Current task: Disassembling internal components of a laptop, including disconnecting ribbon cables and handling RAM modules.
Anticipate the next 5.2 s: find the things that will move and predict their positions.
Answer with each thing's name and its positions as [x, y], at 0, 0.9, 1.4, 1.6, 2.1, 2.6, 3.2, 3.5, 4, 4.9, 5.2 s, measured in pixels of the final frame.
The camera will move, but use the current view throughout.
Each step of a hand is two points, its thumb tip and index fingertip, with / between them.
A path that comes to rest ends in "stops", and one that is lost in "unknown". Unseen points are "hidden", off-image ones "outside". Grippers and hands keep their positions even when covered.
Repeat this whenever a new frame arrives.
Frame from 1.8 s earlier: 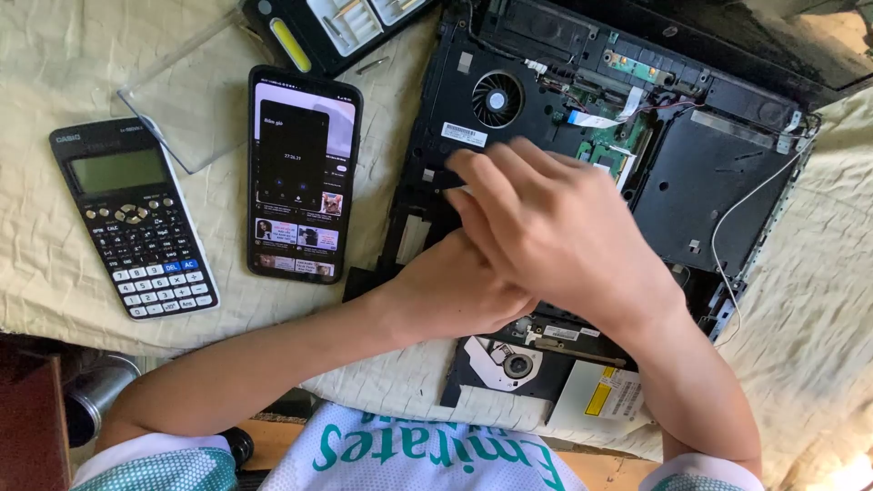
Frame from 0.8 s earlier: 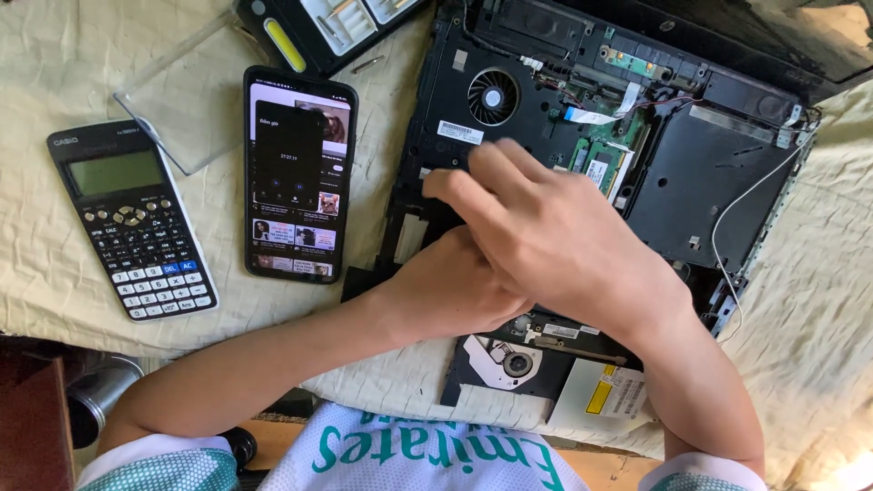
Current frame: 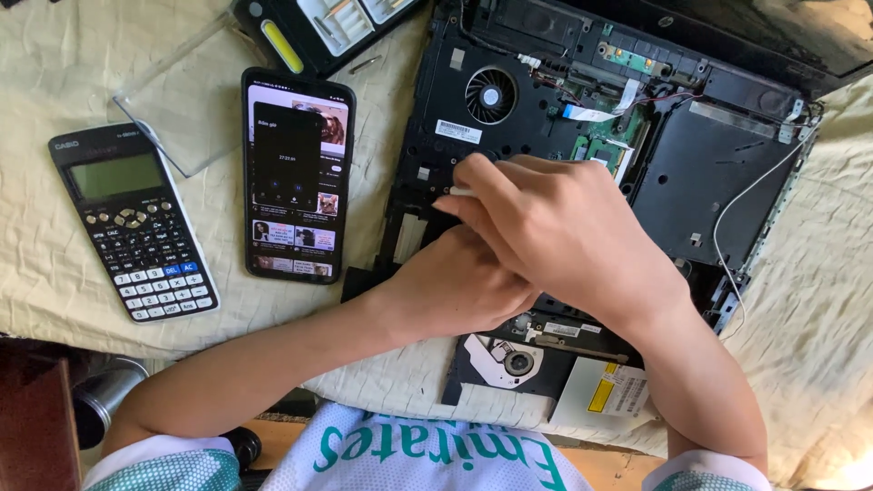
small precision screwdriver: [462, 191] [495, 184] [533, 189] [533, 192] [518, 188] hidden hidden hidden hidden hidden hidden
left hand: [534, 277]/[519, 271] [536, 276]/[543, 261] [548, 275]/[522, 274] [543, 275]/[516, 279] [545, 279]/[515, 278] [524, 270]/[518, 276] [535, 277]/[529, 266] stops
right hand: [445, 203]/[480, 198] [475, 186]/[480, 181] [532, 184]/[529, 189] [511, 178]/[523, 183] [501, 189]/[513, 183] [535, 199]/[489, 193] [515, 213]/[473, 198] [523, 219]/[487, 197] [477, 206]/[529, 207] [531, 207]/[511, 210] [542, 201]/[525, 209]

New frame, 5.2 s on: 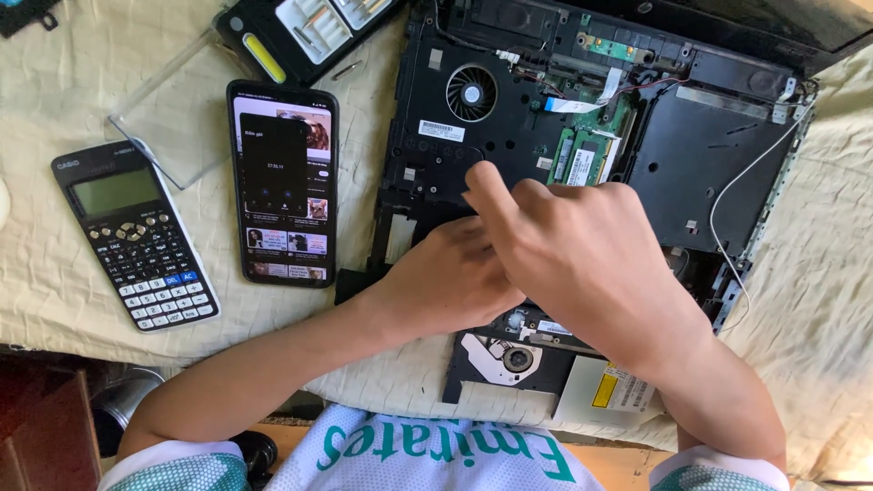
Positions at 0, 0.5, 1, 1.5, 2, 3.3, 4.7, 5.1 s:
left hand: [512, 266]/[523, 269] [503, 265]/[507, 275] [496, 263]/[501, 273] [503, 263]/[510, 276] [507, 270]/[517, 272] [525, 273]/[534, 256] [540, 277]/[527, 267] [532, 277]/[519, 271]
right hand: [527, 197]/[510, 207] [514, 219]/[476, 196] [508, 225]/[460, 194] [515, 211]/[478, 189] [515, 230]/[479, 189] [472, 212]/[508, 201] [461, 166]/[468, 167] [466, 180]/[424, 158]

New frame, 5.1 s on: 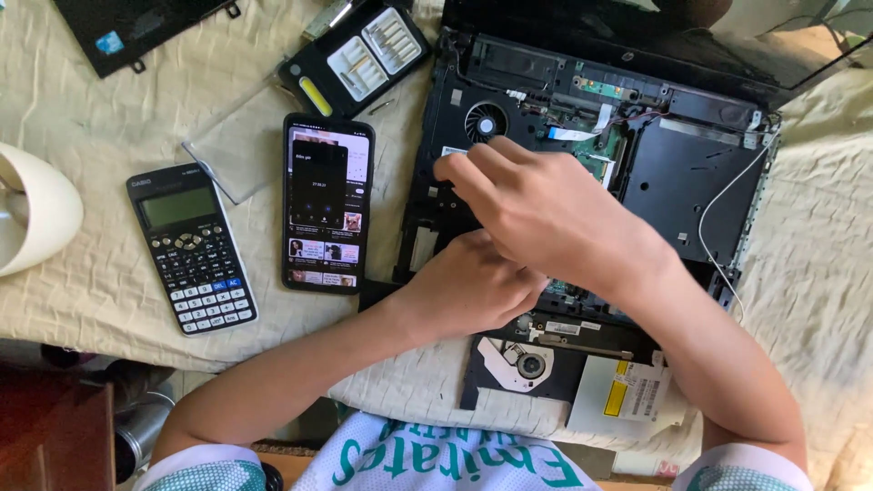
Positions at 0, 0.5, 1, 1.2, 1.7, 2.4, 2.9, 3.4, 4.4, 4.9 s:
left hand: [541, 281]/[528, 277] [536, 285]/[522, 283] [534, 281]/[529, 273] [534, 281]/[542, 264] [540, 278]/[519, 282] [538, 282]/[518, 282] [536, 279]/[518, 282] [536, 280]/[521, 280] [537, 281]/[530, 276] [542, 285]/[517, 283]
right hand: [482, 192]/[448, 172] [462, 175]/[442, 161] [471, 174]/[448, 170] [453, 180]/[441, 176] [480, 168]/[445, 161] [439, 169]/[457, 159] [444, 185]/[471, 178] [461, 168]/[443, 159] [466, 176]/[448, 179] [477, 183]/[454, 198]

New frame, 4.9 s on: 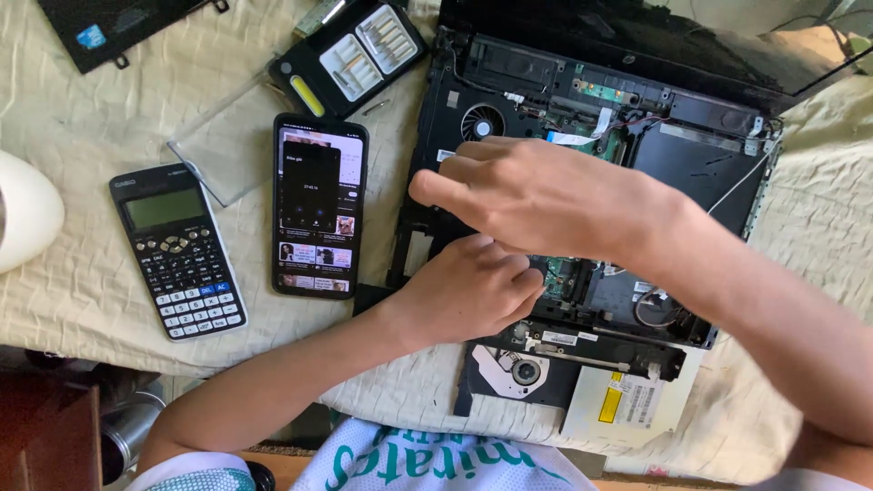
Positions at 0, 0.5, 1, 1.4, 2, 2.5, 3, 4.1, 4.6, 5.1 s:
left hand: [539, 290]/[513, 288] [538, 289]/[508, 295] [539, 298]/[539, 277] [541, 291]/[528, 280] [545, 311]/[507, 298] [532, 313]/[503, 304] [461, 199]/[468, 172] [460, 181]/[460, 183] [462, 164]/[456, 179] [469, 178]/[480, 152]
right hand: [474, 188]/[449, 203] [438, 180]/[444, 161] [453, 176]/[450, 181] [471, 179]/[445, 180] [428, 197]/[451, 186] [461, 180]/[452, 180] [453, 185]/[469, 167] [462, 188]/[471, 193] [442, 180]/[510, 183] [505, 154]/[487, 175]

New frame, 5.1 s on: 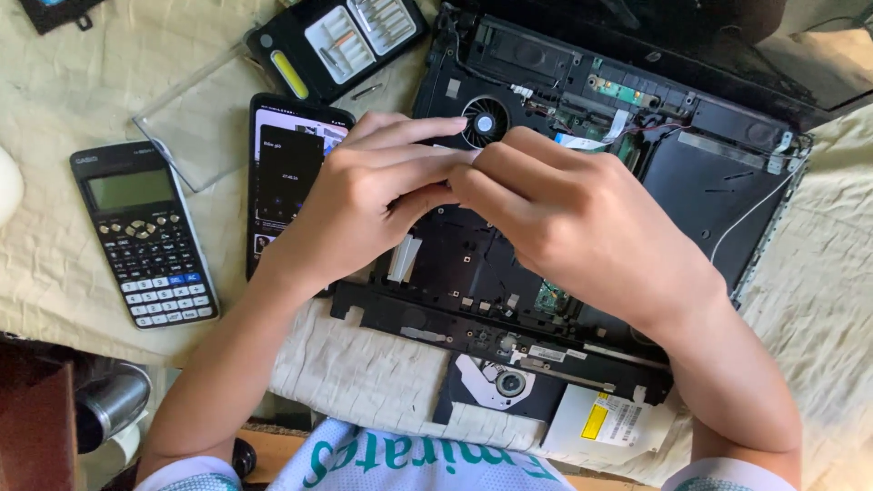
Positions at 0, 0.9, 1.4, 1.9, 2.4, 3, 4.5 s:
left hand: [460, 184]/[474, 157] [452, 173]/[463, 162] [456, 189]/[478, 163] [467, 191]/[469, 163] [469, 180]/[456, 170] [463, 189]/[473, 156] [463, 185]/[457, 176]
right hand: [500, 165]/[478, 186] [467, 180]/[452, 182] [474, 183]/[475, 192] [479, 175]/[480, 199] [465, 181]/[470, 189] [468, 185]/[471, 201] [452, 189]/[447, 167]

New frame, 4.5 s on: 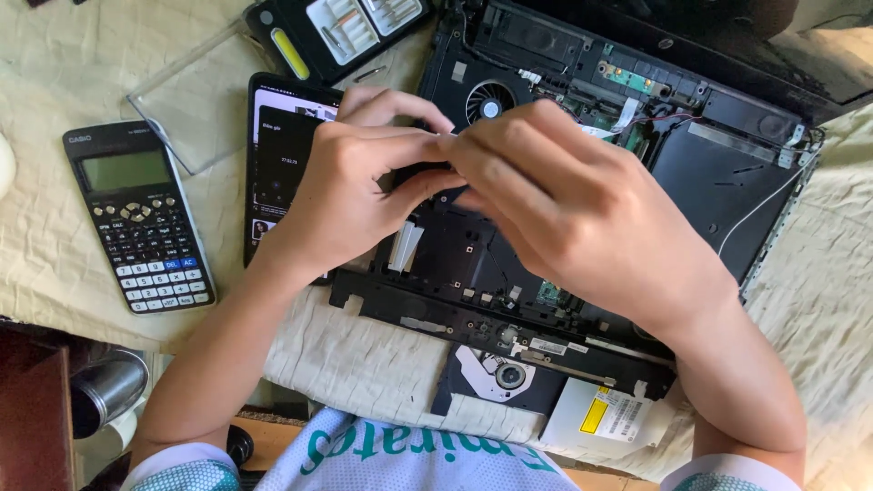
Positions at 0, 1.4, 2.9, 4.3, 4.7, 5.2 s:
left hand: [469, 171]/[463, 163] [458, 199]/[465, 186] [455, 201]/[466, 202] [472, 199]/[448, 189] [457, 198]/[460, 205] [466, 202]/[456, 194]
right hand: [459, 174]/[454, 151] [479, 189]/[460, 185] [471, 207]/[460, 190] [425, 199]/[482, 216] [450, 214]/[486, 229] [412, 206]/[470, 215]

